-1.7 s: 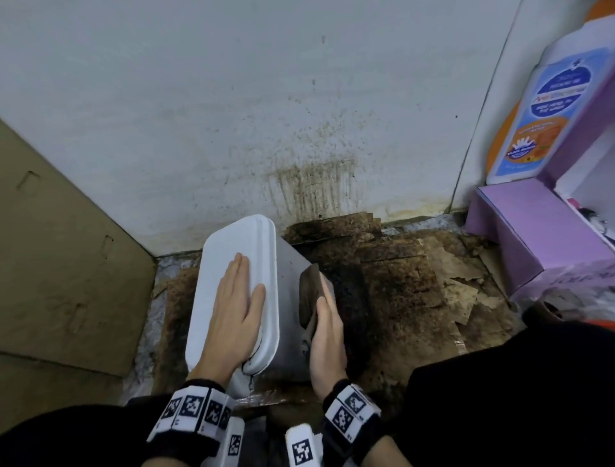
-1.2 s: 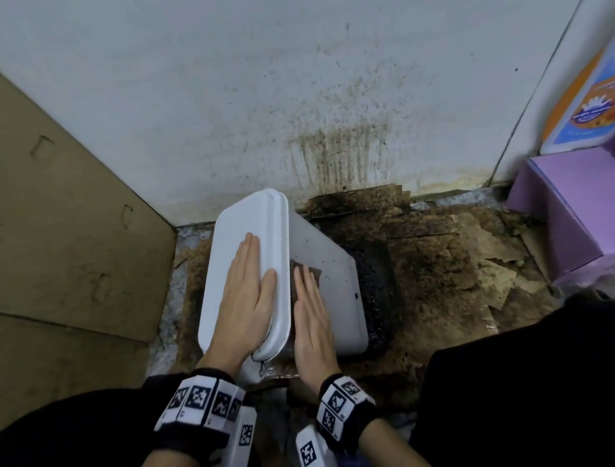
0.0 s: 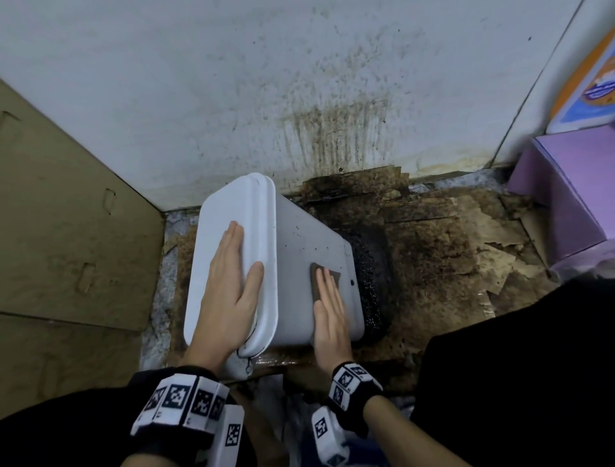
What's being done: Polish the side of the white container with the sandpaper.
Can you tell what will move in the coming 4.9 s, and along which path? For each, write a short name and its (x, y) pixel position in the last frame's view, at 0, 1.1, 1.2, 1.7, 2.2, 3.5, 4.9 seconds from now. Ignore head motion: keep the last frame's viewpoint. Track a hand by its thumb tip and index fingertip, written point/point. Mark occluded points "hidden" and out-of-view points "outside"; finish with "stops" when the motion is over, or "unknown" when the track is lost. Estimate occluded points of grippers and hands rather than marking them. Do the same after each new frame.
white lidded pedal bin: (272, 270) (265, 271) (265, 269) (258, 268) stops
brown sandpaper piece: (323, 285) (296, 290) (299, 287) (284, 237) (328, 257) (336, 260) (341, 289)
left hand: (257, 263)/(237, 225) (257, 265)/(235, 226) (259, 263)/(238, 225) (258, 268)/(237, 226) (248, 268)/(225, 225) (256, 266)/(232, 225) (256, 264)/(235, 225)
right hand: (322, 301)/(321, 272) (300, 303)/(295, 269) (303, 302)/(299, 269) (276, 242)/(280, 211) (328, 254)/(332, 233) (335, 257)/(339, 238) (337, 300)/(345, 276)

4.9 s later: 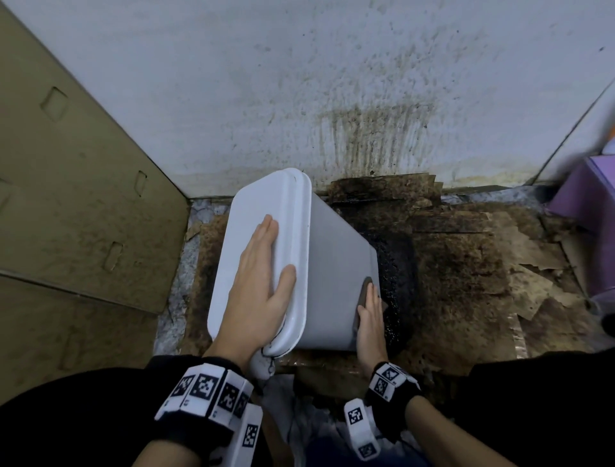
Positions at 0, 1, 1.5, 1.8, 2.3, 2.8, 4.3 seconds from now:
white lidded pedal bin: (293, 265) (292, 266) (297, 269) (297, 272) (297, 276) (301, 278) (300, 280)
brown sandpaper piece: (366, 297) (327, 244) (342, 275) (343, 281) (340, 279) (315, 287) (319, 290)
left hand: (290, 264)/(271, 221) (295, 263)/(277, 219) (294, 264)/(277, 220) (288, 257)/(276, 221) (286, 254)/(283, 221) (288, 251)/(292, 222) (300, 254)/(294, 221)
right hand: (361, 307)/(370, 283) (327, 244)/(331, 216) (338, 282)/(344, 253) (334, 289)/(349, 262) (345, 281)/(341, 256) (321, 304)/(323, 264) (317, 304)/(330, 263)

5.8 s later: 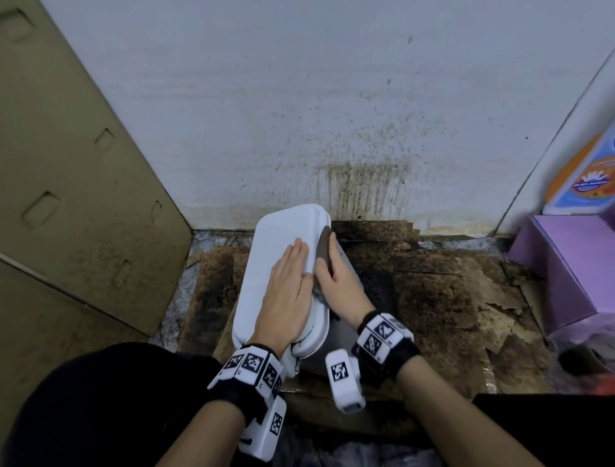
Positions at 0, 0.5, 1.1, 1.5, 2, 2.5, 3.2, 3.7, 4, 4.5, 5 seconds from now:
white lidded pedal bin: (298, 289) (300, 289) (302, 287) (304, 288) (310, 289) (313, 288) (345, 293) (356, 290) stops
brown sandpaper piece: (324, 252) (331, 265) (338, 289) (341, 249) (344, 289) (362, 276) (395, 276) (408, 284) (405, 300) (425, 252) (424, 238)
left hand: (307, 269)/(305, 240) (311, 270)/(312, 240) (319, 270)/(319, 238) (322, 270)/(323, 239) (323, 270)/(323, 240) (346, 270)/(340, 241) (294, 277)/(295, 284) (330, 271)/(315, 281) (328, 266)/(324, 271) (311, 284)/(303, 299) (323, 298)/(304, 314)
right hand: (316, 256)/(331, 228) (323, 273)/(338, 241) (330, 302)/(342, 266) (334, 255)/(349, 227) (342, 298)/(349, 266) (360, 285)/(363, 256) (385, 279)/(394, 257) (401, 291)/(409, 269) (396, 306)/(413, 286) (415, 258)/(430, 240) (423, 236)/(417, 216)

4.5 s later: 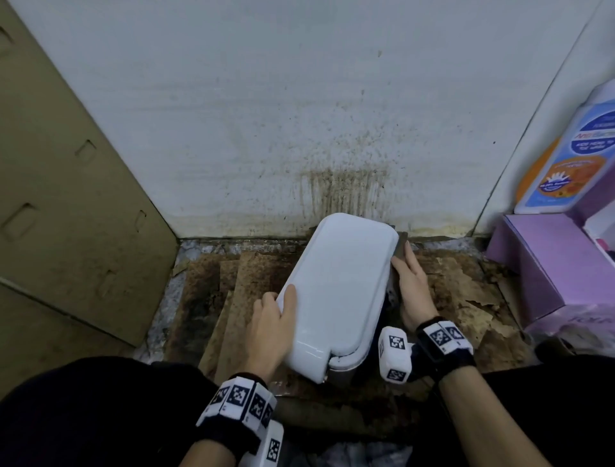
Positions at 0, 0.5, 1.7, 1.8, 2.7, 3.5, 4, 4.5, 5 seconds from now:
white lidded pedal bin: (338, 296) (338, 293) (335, 297) (336, 295) (331, 298) (300, 295) (260, 296) stops
brown sandpaper piece: (400, 252) (398, 239) (406, 245) (408, 243) (417, 278) (388, 273) (339, 282) (311, 262) (318, 264)
left hand: (290, 286)/(284, 302) (301, 299)/(285, 315) (271, 299)/(254, 320) (270, 295)/(254, 318) (257, 260)/(245, 257) (343, 256)/(335, 230) (299, 258)/(300, 228) (286, 262)/(292, 235) (284, 260)/(291, 234)
right hand: (390, 258)/(405, 241) (397, 237)/(392, 219) (415, 251)/(400, 237) (418, 249)/(402, 235) (425, 293)/(414, 275) (394, 282)/(382, 260) (353, 274)/(337, 257) (315, 272)/(317, 248) (310, 258)/(312, 248)

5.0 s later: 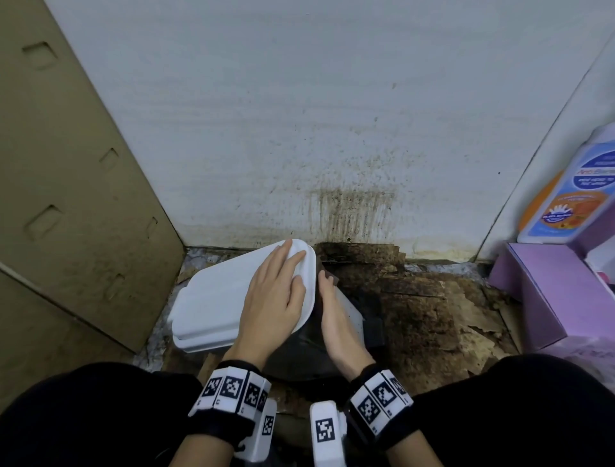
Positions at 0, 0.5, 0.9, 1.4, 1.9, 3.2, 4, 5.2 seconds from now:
white lidded pedal bin: (267, 308) (270, 309) (271, 307) (270, 305) (264, 304) (253, 310) (255, 309) (260, 307)
brown sandpaper piece: (329, 281) (332, 283) (335, 297) (338, 311) (313, 280) (299, 298) (298, 297) (329, 307)
left hand: (297, 275)/(304, 250) (306, 280)/(312, 254) (322, 292)/(313, 255) (314, 292)/(309, 255) (291, 290)/(287, 254) (267, 292)/(266, 258) (260, 289)/(258, 257) (275, 285)/(278, 254)
right hand: (322, 274)/(322, 265) (328, 300)/(329, 271) (330, 299)/(331, 271) (343, 307)/(345, 286) (306, 289)/(305, 262) (304, 299)/(304, 271) (304, 298)/(305, 271) (335, 307)/(336, 286)

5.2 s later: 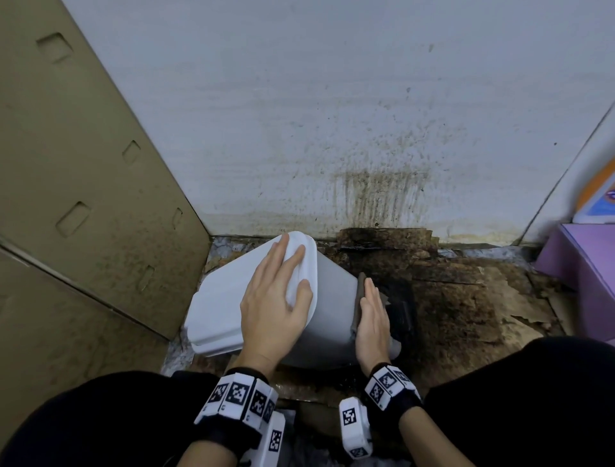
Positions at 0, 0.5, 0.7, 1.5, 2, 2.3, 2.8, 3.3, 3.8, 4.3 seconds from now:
brown sandpaper piece: (360, 300) (332, 287) (355, 299) (325, 284) (361, 296) (369, 305) (323, 277) (350, 308) (358, 309) (317, 282)
left hand: (303, 282)/(305, 247) (312, 279)/(312, 245) (311, 278)/(311, 244) (300, 279)/(301, 245) (310, 285)/(311, 251) (310, 285)/(313, 252) (301, 282)/(303, 249) (289, 281)/(293, 249) stops
right hand: (366, 301)/(367, 278) (339, 284)/(336, 254) (367, 298)/(364, 274) (335, 282)/(333, 255) (367, 286)/(363, 271) (377, 291)/(369, 277) (328, 284)/(329, 255) (359, 313)/(358, 286) (362, 316)/(364, 289) (318, 292)/(318, 260)

